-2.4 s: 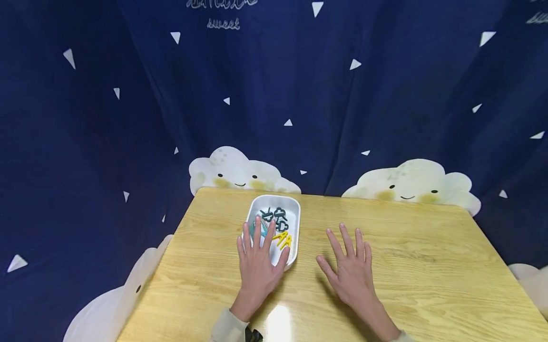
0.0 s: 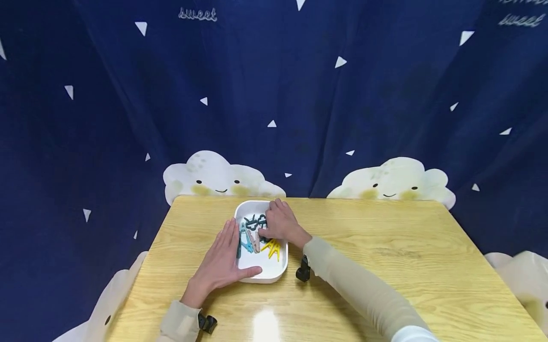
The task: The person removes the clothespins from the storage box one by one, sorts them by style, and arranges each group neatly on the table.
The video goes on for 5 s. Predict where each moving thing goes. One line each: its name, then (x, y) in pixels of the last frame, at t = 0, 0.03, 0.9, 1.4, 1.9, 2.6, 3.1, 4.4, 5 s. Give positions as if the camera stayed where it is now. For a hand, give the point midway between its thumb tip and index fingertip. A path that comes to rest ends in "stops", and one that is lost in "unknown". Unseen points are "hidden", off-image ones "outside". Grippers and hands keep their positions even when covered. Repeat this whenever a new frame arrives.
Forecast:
dark green plastic clip: (262, 221) (262, 221) (261, 220) (261, 215) (268, 211) (288, 209) (299, 211) (307, 217) (306, 217)
right hand: (268, 226) (268, 226) (265, 225) (264, 218) (270, 214) (291, 211) (301, 214) (308, 218) (308, 217)

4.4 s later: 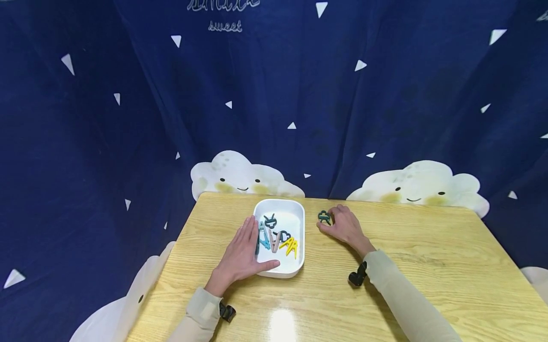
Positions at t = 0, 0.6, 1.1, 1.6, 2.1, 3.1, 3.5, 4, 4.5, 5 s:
right hand: (326, 219) (326, 218) (326, 217) (317, 214) (305, 211) (278, 221) (276, 224) (279, 224) (274, 221) (274, 221)

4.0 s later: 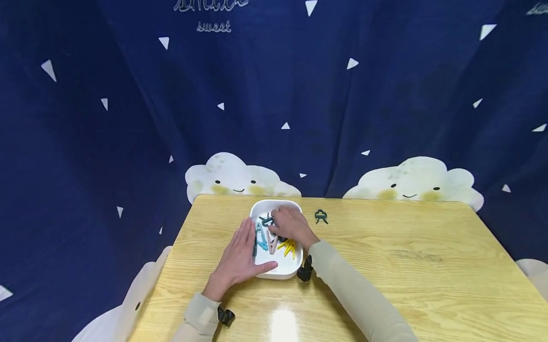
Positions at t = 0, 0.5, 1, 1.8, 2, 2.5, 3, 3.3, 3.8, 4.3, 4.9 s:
dark green plastic clip: (267, 220) (267, 221) (268, 222) (271, 224) (271, 225) (271, 225) (269, 218) (275, 213) (303, 204) (320, 208) (333, 211)
right hand: (275, 225) (271, 221) (271, 222) (277, 229) (276, 230) (276, 228) (274, 220) (280, 214) (307, 205) (325, 208) (337, 211)

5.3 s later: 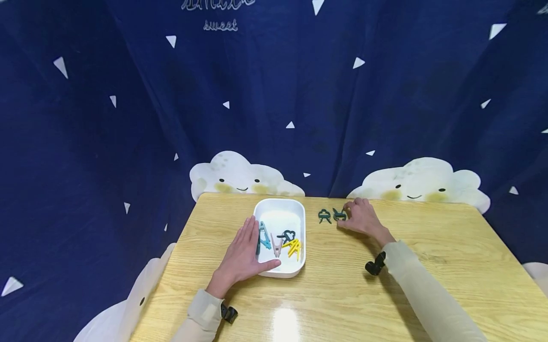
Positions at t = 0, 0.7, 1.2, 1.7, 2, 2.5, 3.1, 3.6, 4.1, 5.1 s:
dark green plastic clip: (287, 236) (287, 236) (287, 236) (287, 236) (287, 236) (287, 236) (280, 234) (279, 232) (278, 227) (278, 226)
right hand: (344, 217) (344, 217) (336, 210) (312, 213) (307, 215) (293, 230) (287, 236) (284, 233) stops

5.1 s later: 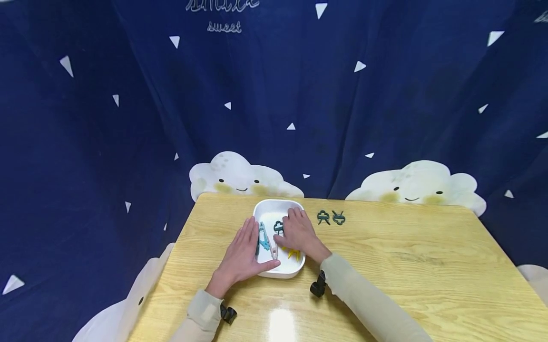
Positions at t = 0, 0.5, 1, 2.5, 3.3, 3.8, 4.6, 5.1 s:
dark green plastic clip: (278, 227) (278, 228) (279, 228) (279, 229) (280, 219) (295, 215) (280, 232) (279, 227)
right hand: (284, 231) (283, 233) (283, 233) (284, 235) (284, 222) (298, 219) (282, 236) (285, 230)

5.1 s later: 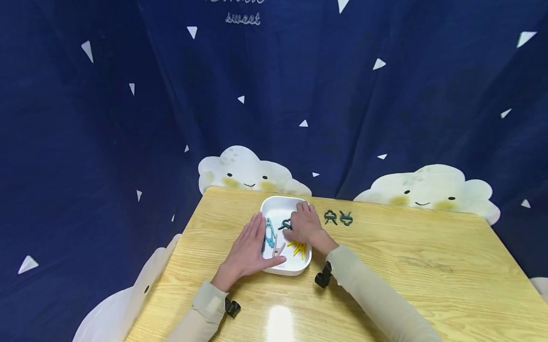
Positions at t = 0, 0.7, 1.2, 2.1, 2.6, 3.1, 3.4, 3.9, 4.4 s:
dark green plastic clip: (286, 224) (285, 226) (286, 218) (320, 208) (337, 208) (352, 211) (359, 216) stops
right hand: (292, 228) (289, 230) (290, 221) (322, 212) (340, 214) (354, 216) (361, 219) (364, 221) (359, 219)

